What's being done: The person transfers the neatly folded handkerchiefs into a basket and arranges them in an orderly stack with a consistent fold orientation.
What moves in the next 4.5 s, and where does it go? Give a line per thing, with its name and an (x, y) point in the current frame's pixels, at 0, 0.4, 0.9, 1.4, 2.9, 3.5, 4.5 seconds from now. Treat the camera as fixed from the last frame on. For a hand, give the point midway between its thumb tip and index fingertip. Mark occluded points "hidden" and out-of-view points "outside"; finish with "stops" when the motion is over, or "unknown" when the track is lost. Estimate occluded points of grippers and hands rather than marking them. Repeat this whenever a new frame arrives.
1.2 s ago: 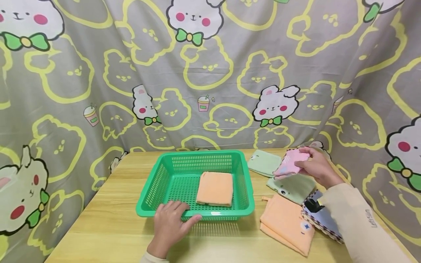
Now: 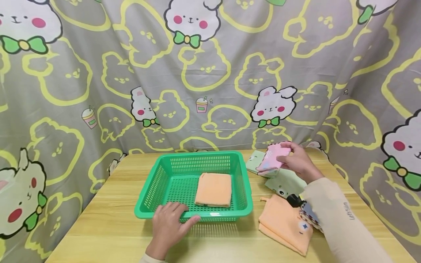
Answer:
pink patterned folded handkerchief: (273, 159) (270, 156) (264, 153) (262, 150) (245, 153) (240, 156) (230, 162)
right hand: (280, 152) (277, 149) (271, 146) (269, 143) (251, 145) (247, 148) (237, 151)

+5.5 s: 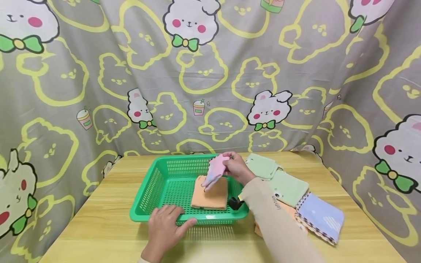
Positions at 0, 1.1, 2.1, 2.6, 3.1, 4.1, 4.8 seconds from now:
pink patterned folded handkerchief: (216, 170) (206, 182) (211, 188) stops
right hand: (222, 160) (211, 174) (218, 173) (219, 169) (222, 158) (263, 149) (282, 171)

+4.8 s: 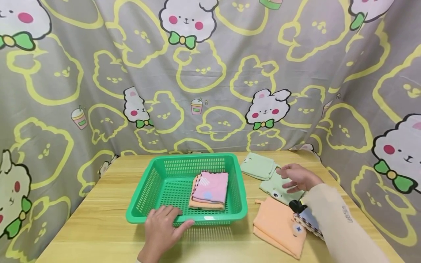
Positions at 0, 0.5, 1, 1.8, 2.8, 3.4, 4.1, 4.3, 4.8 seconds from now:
light green folded handkerchief: (280, 188) (278, 186) (283, 178) (284, 173) (287, 178) (288, 176) (290, 169) (290, 168) (292, 165)
right hand: (281, 171) (279, 180) (282, 176) (289, 175) (298, 181) (301, 178) (300, 168) (300, 166) (300, 162)

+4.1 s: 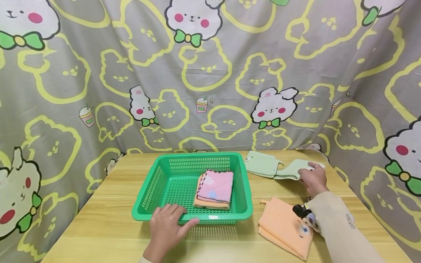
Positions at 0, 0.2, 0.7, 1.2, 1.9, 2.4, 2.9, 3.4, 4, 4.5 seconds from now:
light green folded handkerchief: (297, 169) (297, 169) (299, 165) (297, 159) (290, 154) (280, 149) (270, 146) (261, 145) (254, 145) (250, 147)
right hand: (307, 169) (307, 166) (307, 162) (304, 156) (296, 150) (288, 144) (278, 141) (269, 139) (262, 141) (258, 143)

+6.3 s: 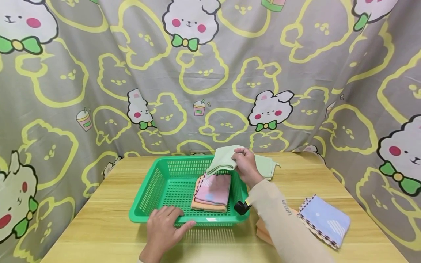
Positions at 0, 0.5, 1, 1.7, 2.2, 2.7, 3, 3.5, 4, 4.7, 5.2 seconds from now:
light green folded handkerchief: (225, 159) (218, 166) (213, 175) (212, 180) (212, 182) stops
right hand: (233, 155) (225, 161) (219, 167) (218, 174) (219, 177) (220, 170) (220, 169) (222, 162) (229, 154) (254, 154) (256, 172)

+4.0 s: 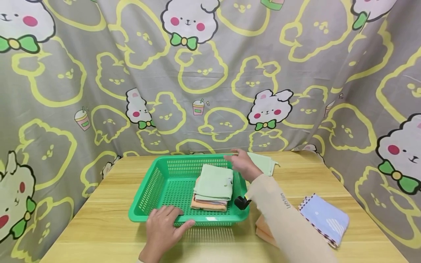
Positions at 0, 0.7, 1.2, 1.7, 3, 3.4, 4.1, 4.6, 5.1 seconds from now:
light green folded handkerchief: (262, 164) (262, 164) (262, 164) (260, 164) (269, 166) (279, 167) (274, 170) (272, 169) (272, 165)
right hand: (228, 153) (254, 154) (255, 171) (272, 171) (265, 178) (283, 176) (288, 181) (283, 171) (284, 167)

